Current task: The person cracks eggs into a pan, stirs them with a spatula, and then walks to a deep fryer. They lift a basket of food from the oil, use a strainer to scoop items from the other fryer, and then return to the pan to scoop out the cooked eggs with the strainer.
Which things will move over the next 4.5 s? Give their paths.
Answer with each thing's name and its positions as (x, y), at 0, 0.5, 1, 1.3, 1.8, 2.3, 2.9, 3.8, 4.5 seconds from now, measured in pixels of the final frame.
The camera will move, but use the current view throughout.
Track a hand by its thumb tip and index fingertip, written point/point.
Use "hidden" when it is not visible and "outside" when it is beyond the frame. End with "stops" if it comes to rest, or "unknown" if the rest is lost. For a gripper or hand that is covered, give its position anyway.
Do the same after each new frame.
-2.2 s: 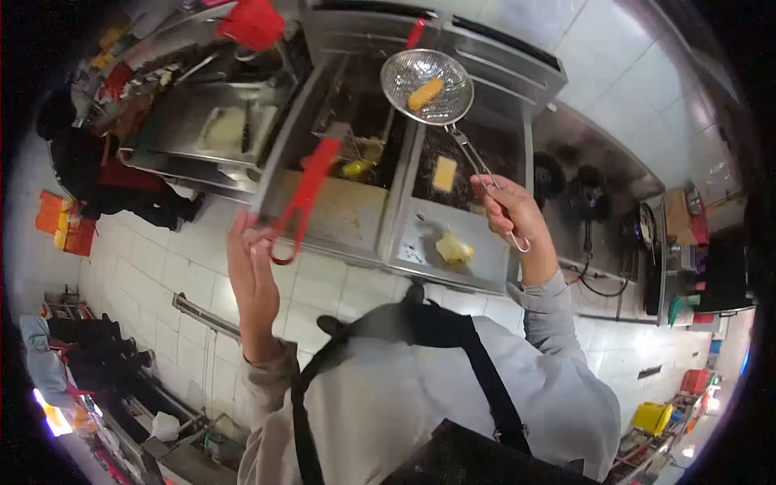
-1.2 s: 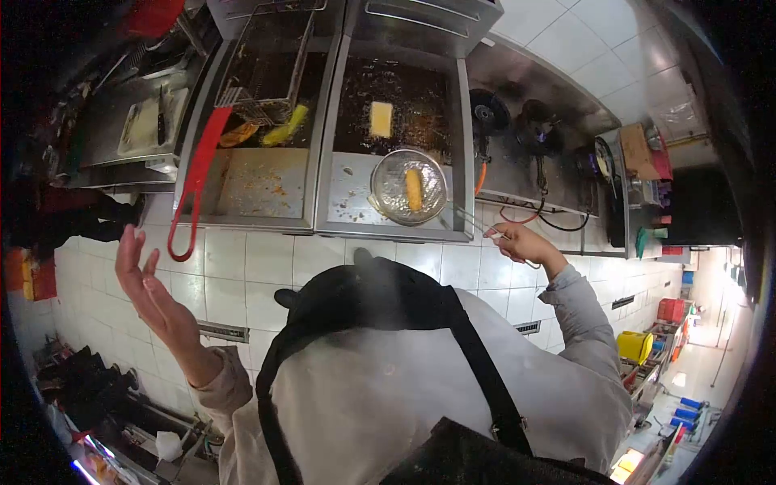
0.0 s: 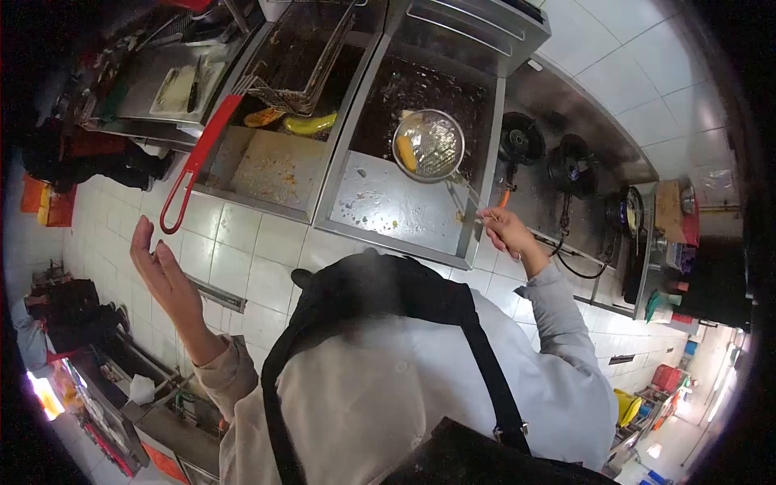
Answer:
round wire mesh strainer: (429, 145) (454, 144) (407, 138) (394, 135) (402, 126) (410, 107) (383, 41) (233, 47) (130, 59)
golden fried oblong piece: (406, 153) (438, 148) (413, 152) (406, 146) (411, 142) (431, 114) (409, 53) (261, 47) (148, 55)
small white fried egg: (429, 169) (443, 156) (391, 138) (388, 131) (397, 120) (412, 93) (404, 28) (283, 24) (170, 36)
pale yellow tofu block: (410, 121) (410, 121) (412, 124) (414, 119) (424, 125) (427, 109) (429, 89) stops
left hand: (158, 243)/(145, 221) (153, 246)/(142, 223) (154, 258)/(144, 237) (156, 265)/(144, 243) (157, 269)/(146, 245) (168, 284)/(157, 259) (154, 313)/(140, 296) (103, 332)/(97, 325) (98, 318)/(93, 312)
right hand: (488, 224)/(481, 218) (476, 211)/(475, 212) (442, 192)/(434, 194) (443, 202)/(431, 198) (436, 195)/(426, 191) (438, 195)/(427, 193) (432, 143)/(420, 144) (280, 101)/(275, 103) (153, 63)/(152, 67)

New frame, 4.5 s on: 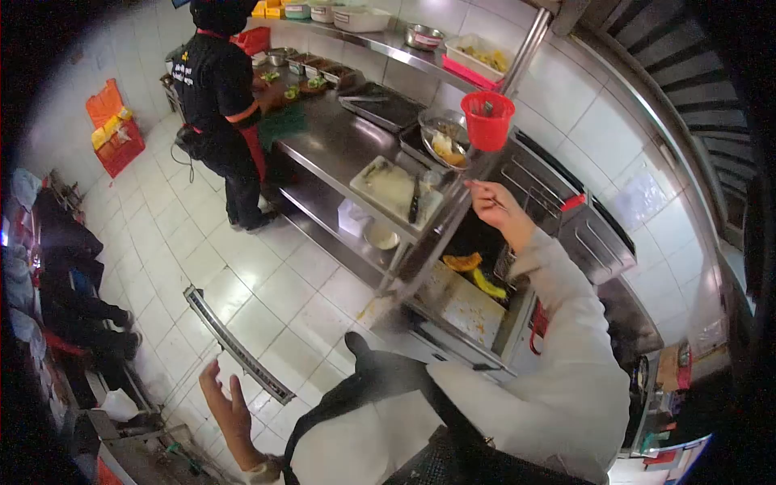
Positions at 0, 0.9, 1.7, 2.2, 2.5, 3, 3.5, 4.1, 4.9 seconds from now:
round wire mesh strainer: (445, 145) (442, 127) (485, 250) (480, 256) (470, 243) (479, 254) (478, 250) (473, 247) (474, 255)
golden fried oblong piece: (452, 158) hidden (456, 134) (456, 134) (456, 134) (456, 134) (456, 134) (456, 134) hidden
browned green eggplant slice: (462, 261) hidden (457, 257) (459, 258) (453, 246) stops
green eggplant slice: (489, 285) (489, 285) (489, 285) (486, 281) (487, 279) (497, 278) (516, 276) stops
left hand: (232, 379)/(217, 363) (240, 357)/(226, 342) (297, 392)/(287, 373) (300, 396)/(288, 376) (303, 395)/(292, 375) (297, 400)/(284, 381) (302, 397)/(289, 377) (306, 397)/(293, 377) (303, 400)/(288, 381)
right hand: (476, 181)/(469, 181) (448, 199)/(455, 178) (469, 291)/(472, 288) (468, 293)/(467, 298) (455, 282)/(454, 281) (462, 291)/(458, 287) (452, 289)/(449, 293) (442, 285)/(443, 285) (462, 285)/(464, 290)

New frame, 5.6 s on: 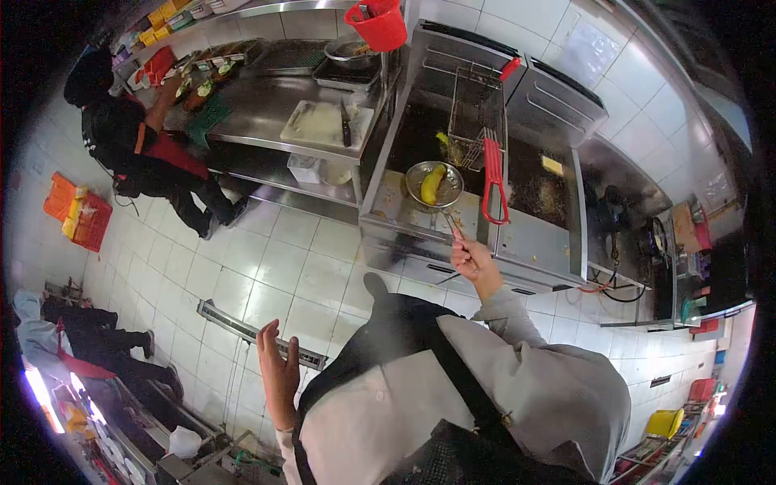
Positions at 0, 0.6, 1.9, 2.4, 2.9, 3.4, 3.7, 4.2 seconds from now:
round wire mesh strainer: (434, 184) (431, 190) (468, 107) (463, 106) (362, 88) (340, 47) (336, 37) (419, 174)
browned green eggplant slice: (432, 184) (428, 189) (471, 110) (467, 108) (366, 88) (352, 57) (346, 44) hidden
left hand: (293, 340)/(276, 323) (294, 353)/(278, 337) (275, 371)/(257, 360) (273, 374)/(256, 364) (266, 359)/(249, 351) (254, 330)/(239, 325) (256, 316)/(239, 309) (322, 330)/(316, 308)
right hand: (459, 237)/(455, 229) (458, 243)/(455, 236) (456, 141)/(456, 144) (454, 141)/(450, 139) (378, 113)/(371, 113) (355, 69)/(359, 64) (360, 83)/(364, 67) (471, 270)/(471, 241)

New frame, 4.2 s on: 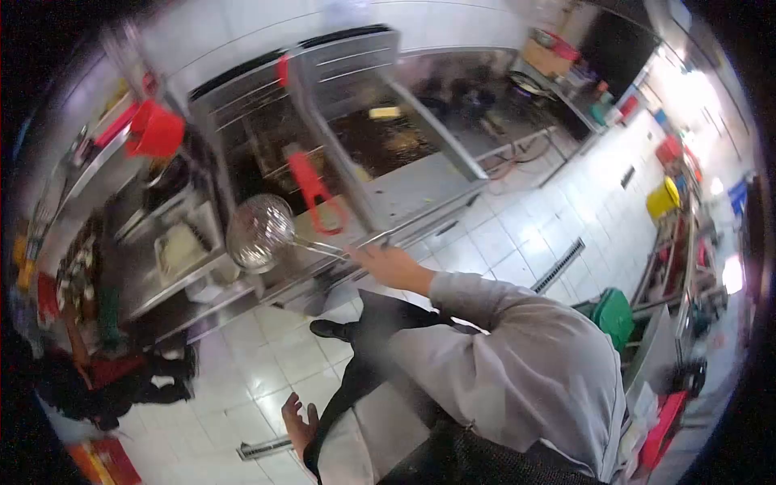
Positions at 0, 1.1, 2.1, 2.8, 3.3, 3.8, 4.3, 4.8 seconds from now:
round wire mesh strainer: (261, 233) (415, 167) (531, 65) (525, 71) stops
long metal spatula: hidden (592, 92) (538, 86) (545, 87) stops
left hand: (310, 407)/(291, 396) (436, 192)/(438, 191) (535, 87)/(535, 88) (536, 93)/(534, 94) (533, 94)/(532, 95) (538, 95)/(537, 96) (545, 92)/(543, 94) (539, 95)/(537, 95)
right hand: (370, 265)/(347, 246) (563, 160)/(561, 166) (549, 96)/(551, 94) (557, 95)/(556, 96) stops

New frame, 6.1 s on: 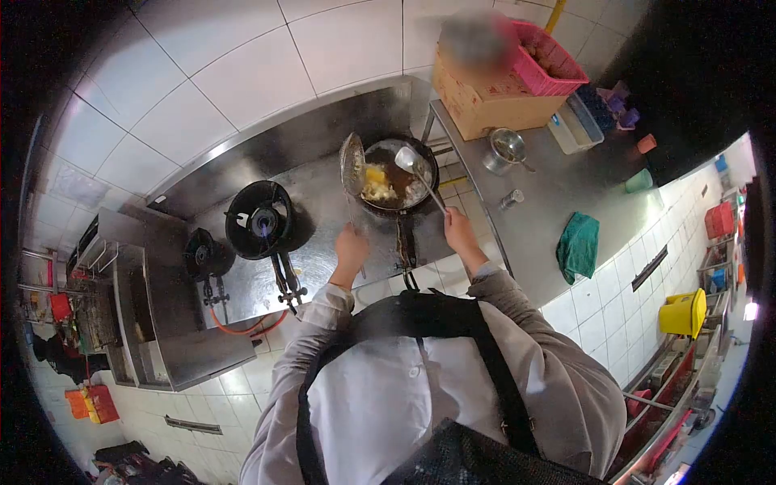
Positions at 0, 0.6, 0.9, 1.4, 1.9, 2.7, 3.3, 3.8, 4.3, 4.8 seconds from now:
round wire mesh strainer: (353, 165) (358, 161) (349, 160) (382, 170) (375, 171) (366, 164) (367, 164) (364, 158) (382, 144) (392, 152)
long metal spatula: (424, 183) (404, 202) (415, 191) (412, 189) (429, 162) (401, 203) (397, 200) (397, 200) (397, 200) hidden
yellow and white fried egg: (376, 183) (383, 174) (389, 162) (380, 171) (378, 172) (370, 166) (371, 165) (368, 158) (387, 146) (397, 154)
left hand: (357, 228)/(357, 229) (362, 227)/(362, 227) (359, 222)/(361, 227) (378, 221)/(385, 221) (376, 223)/(381, 220) (366, 223)/(370, 219) (362, 226)/(369, 222) (359, 223)/(367, 220) (376, 213)/(385, 210) (401, 218)/(412, 216)
right hand: (445, 213)/(446, 210) (421, 219)/(418, 217) (436, 211)/(432, 211) (442, 201)/(441, 200) (454, 185)/(453, 178) (409, 233)/(415, 216) (391, 282)/(392, 274) (396, 284)/(394, 266) (380, 257)/(376, 271) (401, 231)/(399, 236)

